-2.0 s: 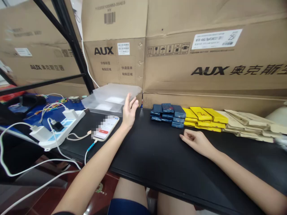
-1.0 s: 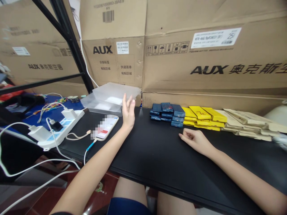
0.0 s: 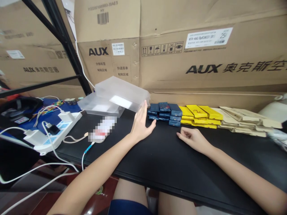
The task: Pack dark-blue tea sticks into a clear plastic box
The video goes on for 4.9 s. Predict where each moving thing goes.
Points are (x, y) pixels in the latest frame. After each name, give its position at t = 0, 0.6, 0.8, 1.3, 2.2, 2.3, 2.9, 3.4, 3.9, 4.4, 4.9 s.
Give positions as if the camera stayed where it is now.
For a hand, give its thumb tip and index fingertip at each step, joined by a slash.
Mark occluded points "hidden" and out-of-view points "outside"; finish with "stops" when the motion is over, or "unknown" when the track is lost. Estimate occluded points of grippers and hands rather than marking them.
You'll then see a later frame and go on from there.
clear plastic box: (122, 94) (140, 90) (154, 95) (163, 98) (180, 100) (181, 99) (178, 132) (174, 139) (167, 144) stops
left hand: (155, 121)/(148, 102) (166, 137)/(167, 114) (171, 146)/(176, 122) (176, 159)/(183, 129) (176, 160)/(185, 137) (175, 154)/(185, 138) (141, 105)/(148, 112) (149, 112)/(152, 118) (149, 116)/(149, 120) (141, 112)/(142, 114) (141, 112)/(142, 114)
right hand: (177, 134)/(187, 139) (182, 125)/(187, 132) (198, 114)/(184, 122) (200, 115)/(181, 118) (191, 119)/(182, 118) (192, 119)/(183, 117) (196, 120)/(190, 123) (188, 124)/(183, 129) (195, 118)/(196, 133) (198, 120)/(203, 130) (198, 118)/(199, 123)

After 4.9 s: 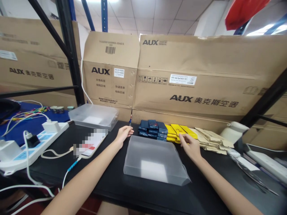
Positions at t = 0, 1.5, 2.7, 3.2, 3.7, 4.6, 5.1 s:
clear plastic box: (154, 160) (154, 160) (154, 160) (154, 159) (154, 159) (151, 153) (150, 153)
dark-blue tea packet: hidden (177, 139) (190, 152) (187, 160) (188, 154) (184, 148) (178, 148)
left hand: (132, 128)/(133, 129) (137, 127)/(137, 126) (140, 130)/(139, 129) (142, 140)/(142, 139) (142, 141)/(142, 140) (138, 137)/(139, 135) (138, 136)/(138, 134)
right hand: (179, 136)/(180, 141) (181, 136)/(182, 135) (183, 139)/(182, 140) (179, 149)/(178, 151) (182, 145)/(181, 144) (183, 146)/(177, 142) (180, 150)/(175, 144)

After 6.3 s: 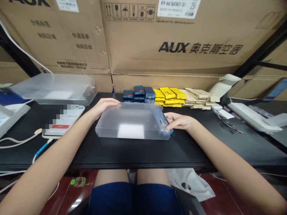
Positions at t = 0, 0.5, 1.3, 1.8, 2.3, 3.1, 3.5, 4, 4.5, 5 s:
clear plastic box: (130, 121) (133, 123) (134, 126) (135, 124) (136, 124) (138, 124) (138, 124) (140, 125) (150, 130) (151, 129)
dark-blue tea packet: (163, 121) (163, 120) (167, 124) (166, 122) (165, 120) (163, 120) (162, 121) (161, 122) (156, 127) (149, 133)
left hand: (119, 104)/(120, 103) (121, 105)/(122, 104) (123, 107)/(124, 106) (123, 106)/(124, 105) (123, 106)/(124, 106) (124, 106)/(125, 106) (124, 106)/(125, 106) (127, 107)/(128, 107) (134, 109)/(135, 111) (133, 109)/(133, 105)
right hand: (168, 130)/(160, 123) (166, 127)/(154, 119) (165, 120)/(157, 116) (168, 123)/(156, 118) (166, 122)/(156, 111) (161, 116)/(157, 111) (158, 114)/(155, 110) (159, 118)/(152, 112) unknown

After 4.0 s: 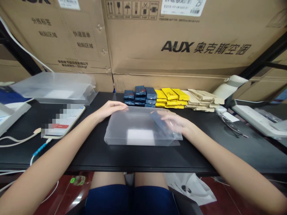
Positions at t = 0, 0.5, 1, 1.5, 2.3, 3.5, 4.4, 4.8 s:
clear plastic box: (140, 126) (150, 131) (151, 130) (154, 124) (152, 132) (158, 140) (160, 143) (153, 129)
dark-blue tea packet: (162, 123) (156, 128) (149, 135) (146, 119) (124, 128) (121, 132) (121, 136) (117, 125)
left hand: (127, 107)/(128, 107) (134, 110)/(135, 111) (133, 109)/(133, 105) (132, 116)/(129, 101) (123, 129)/(133, 109) (132, 107)/(132, 110) (132, 107)/(131, 112) (126, 101)/(129, 108)

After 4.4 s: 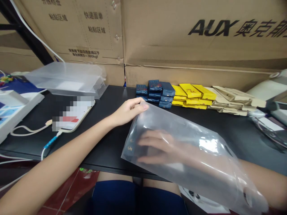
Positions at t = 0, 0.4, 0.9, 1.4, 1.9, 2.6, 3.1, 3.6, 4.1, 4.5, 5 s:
clear plastic box: (184, 154) (173, 134) (166, 126) (162, 135) (162, 135) (162, 135) (160, 129) (158, 129) (157, 129) stops
dark-blue tea packet: (134, 139) (129, 125) (125, 125) (126, 130) (126, 130) (126, 130) (126, 123) (125, 122) stops
dark-blue tea packet: hidden hidden hidden hidden (143, 86) (165, 82) (183, 96) (181, 99) (178, 102) (177, 106) (174, 107)
left hand: (148, 105)/(145, 111) (140, 97)/(143, 106) (133, 101)/(135, 109) (135, 105)/(135, 113) (135, 105)/(134, 113) (135, 104)/(134, 111) (135, 101)/(135, 107) (135, 100)/(136, 105) (134, 99)/(136, 103) (135, 99)/(136, 104) (133, 94)/(132, 94)
right hand: (140, 159)/(137, 148) (142, 142)/(137, 143) (189, 131)/(183, 131) (176, 82)/(176, 82) (141, 93)/(138, 89) (171, 85)/(172, 75) (192, 110)/(192, 99) (191, 111)/(188, 101) (186, 111)/(191, 102) (187, 112)/(188, 108) (185, 114)/(186, 107)

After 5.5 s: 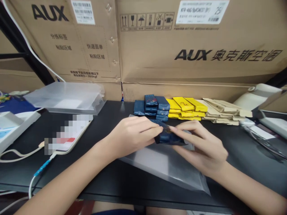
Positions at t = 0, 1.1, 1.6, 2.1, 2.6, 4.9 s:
dark-blue tea packet: (167, 133) (171, 139) (173, 142) (173, 144) (173, 144) (177, 159)
left hand: (155, 135)/(161, 132) (168, 157)/(178, 150) (168, 159)/(176, 150) (169, 161)/(175, 156) (169, 157)/(176, 157) (171, 172)/(171, 162)
right hand: (173, 140)/(169, 130) (188, 161)/(188, 155) unknown

